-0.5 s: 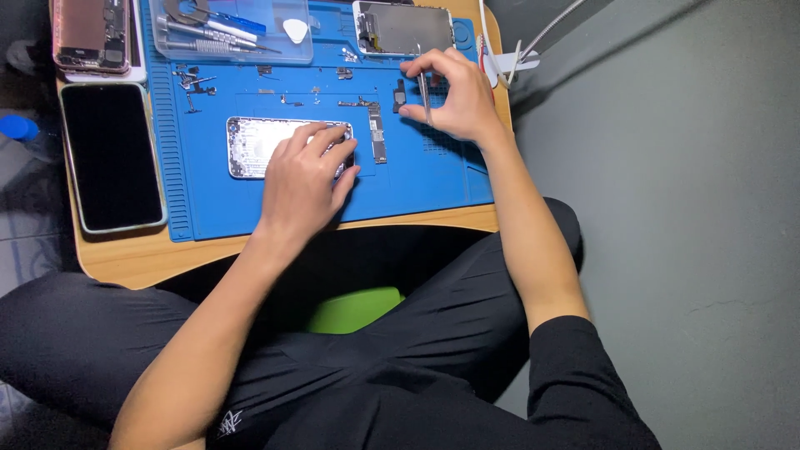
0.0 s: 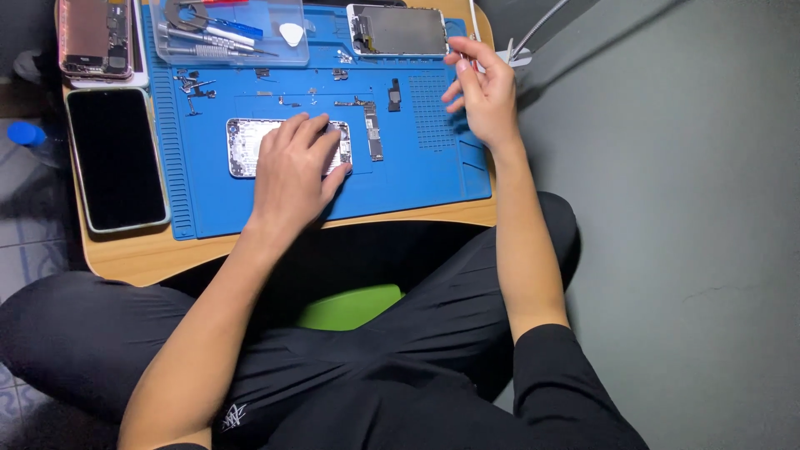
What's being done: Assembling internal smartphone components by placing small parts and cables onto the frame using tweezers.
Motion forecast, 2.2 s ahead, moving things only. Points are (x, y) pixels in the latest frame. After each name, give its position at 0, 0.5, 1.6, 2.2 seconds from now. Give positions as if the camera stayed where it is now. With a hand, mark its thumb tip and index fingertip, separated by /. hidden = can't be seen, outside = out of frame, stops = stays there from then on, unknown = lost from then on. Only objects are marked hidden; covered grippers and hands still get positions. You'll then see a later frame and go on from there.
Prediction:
metal tweezers: (471, 65) (469, 64) hidden (455, 104)
left hand: (347, 166)/(337, 135) (346, 168)/(327, 133) (344, 174)/(326, 135) (307, 154)/(325, 149)
right hand: (461, 62)/(449, 40) (467, 66)/(464, 56) (445, 85)/(443, 74) (596, 70)/(576, 73)

